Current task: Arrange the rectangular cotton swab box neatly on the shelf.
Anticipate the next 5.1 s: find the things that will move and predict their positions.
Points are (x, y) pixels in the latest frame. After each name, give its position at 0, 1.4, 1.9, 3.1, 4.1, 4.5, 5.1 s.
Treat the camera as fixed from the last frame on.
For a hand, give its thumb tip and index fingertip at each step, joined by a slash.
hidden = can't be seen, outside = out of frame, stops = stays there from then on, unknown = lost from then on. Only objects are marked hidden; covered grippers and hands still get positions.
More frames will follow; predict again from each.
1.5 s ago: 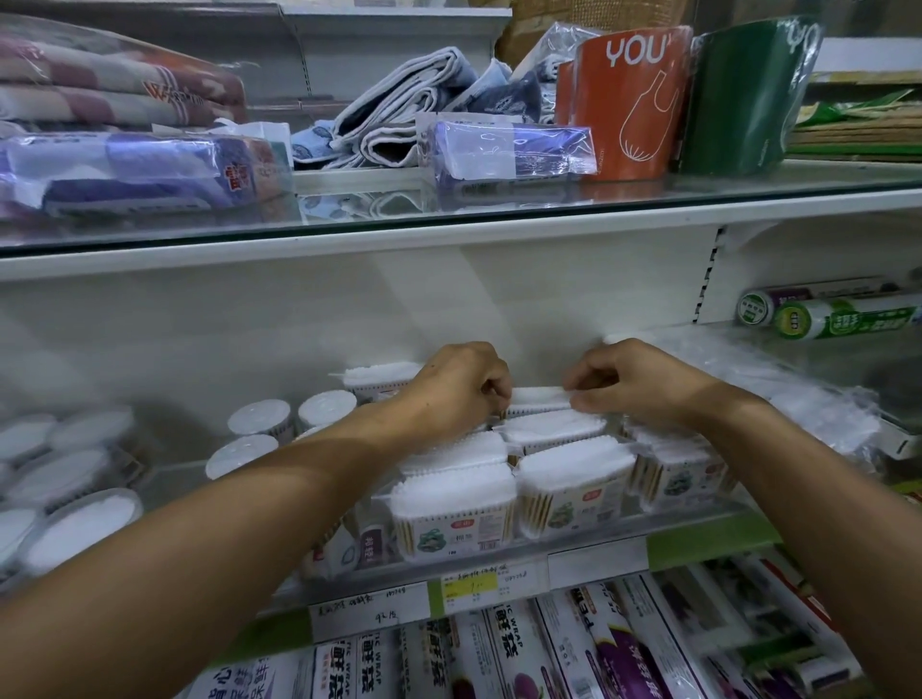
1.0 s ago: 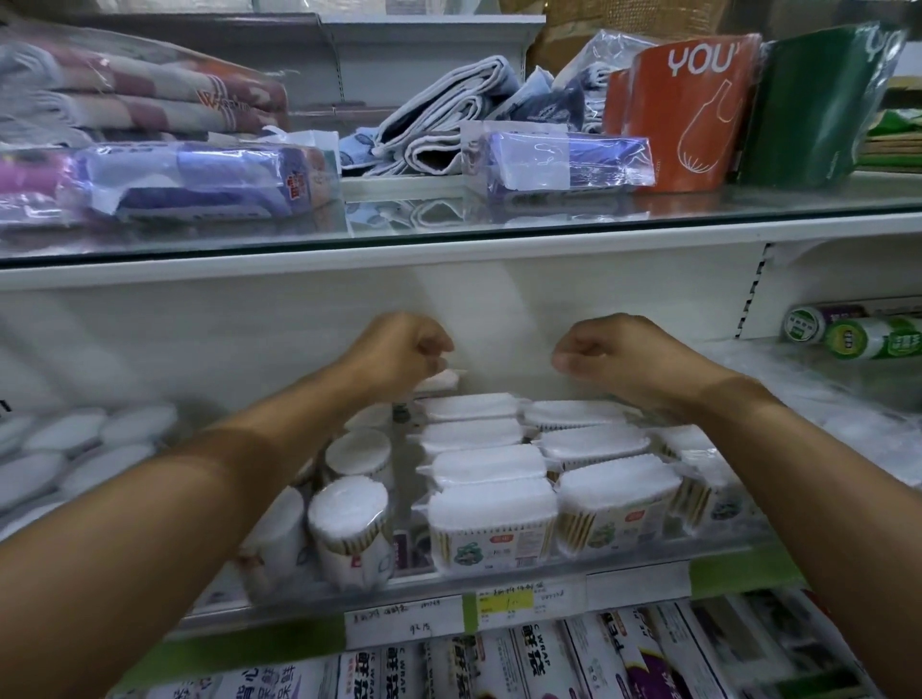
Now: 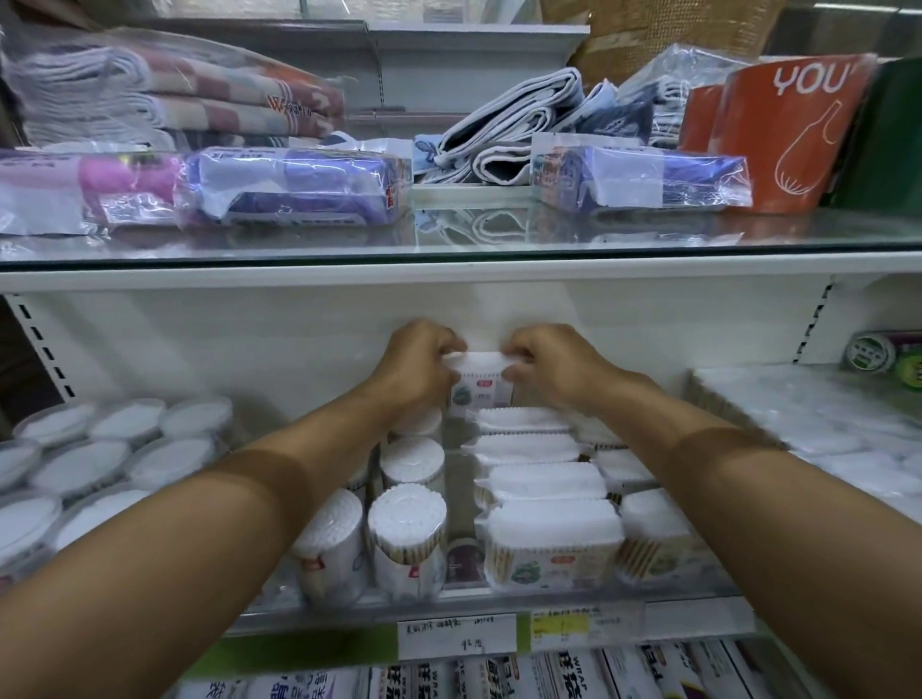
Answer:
rectangular cotton swab box: (480, 380) (628, 413) (611, 415) stops
left hand: (454, 374)/(460, 353) (587, 405)/(592, 395) (534, 398)/(551, 373) (530, 421)/(510, 414) (664, 443)/(632, 402) (788, 550)/(750, 493) (772, 516)/(740, 463)
right hand: (502, 371)/(505, 365) (656, 414)/(659, 418) (653, 381)/(642, 391) (636, 400)/(633, 427) (762, 381)/(735, 396) (826, 550)/(758, 447) (810, 503)/(757, 415)

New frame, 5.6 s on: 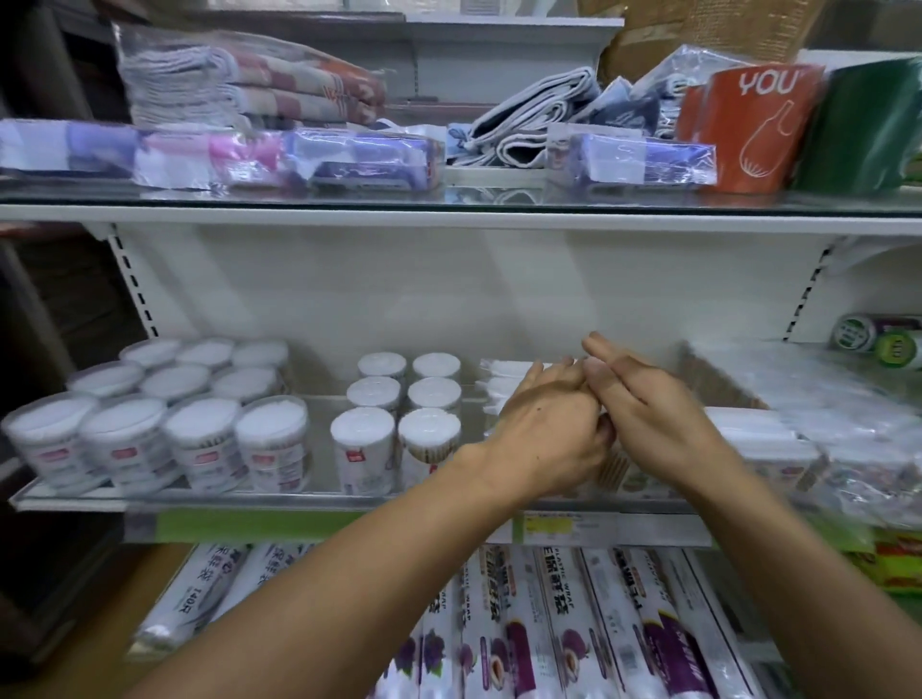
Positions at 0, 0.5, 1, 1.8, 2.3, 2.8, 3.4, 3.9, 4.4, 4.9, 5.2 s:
left hand: (607, 410)/(608, 372) (451, 380)/(446, 362) (383, 367)/(388, 356) (390, 378)/(381, 393) (323, 343)/(327, 352) (217, 338)/(234, 321) (84, 350)/(106, 346) (101, 349)/(121, 340) (131, 360)/(144, 368) (128, 363)/(121, 383) (129, 365)/(130, 385)
right hand: (586, 363)/(578, 338) (484, 353)/(488, 333) (419, 362)/(434, 373) (410, 366)/(427, 397) (359, 334)/(365, 346) (250, 345)/(273, 326) (203, 371)/(255, 352) (187, 356)/(237, 337) (202, 357)/(232, 357) (122, 355)/(189, 345) (114, 380)/(180, 353)

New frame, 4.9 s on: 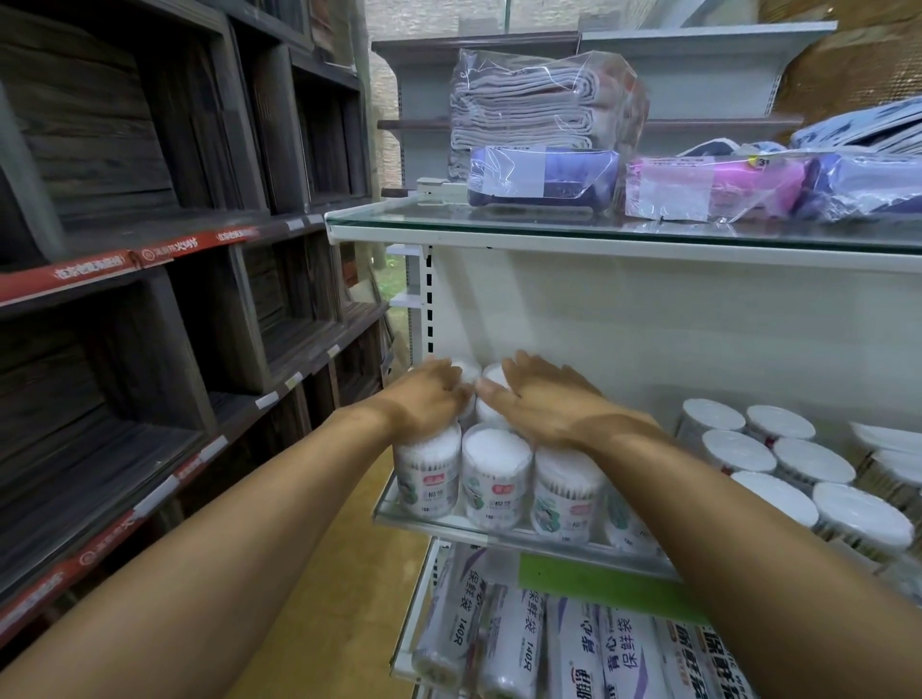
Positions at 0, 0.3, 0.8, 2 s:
left hand: (463, 385)/(448, 403) (464, 387)/(454, 406) (489, 373)/(470, 372) (615, 414)/(598, 394)
right hand: (477, 379)/(499, 369) (468, 405)/(489, 377) (559, 382)/(562, 358) (690, 432)/(678, 390)

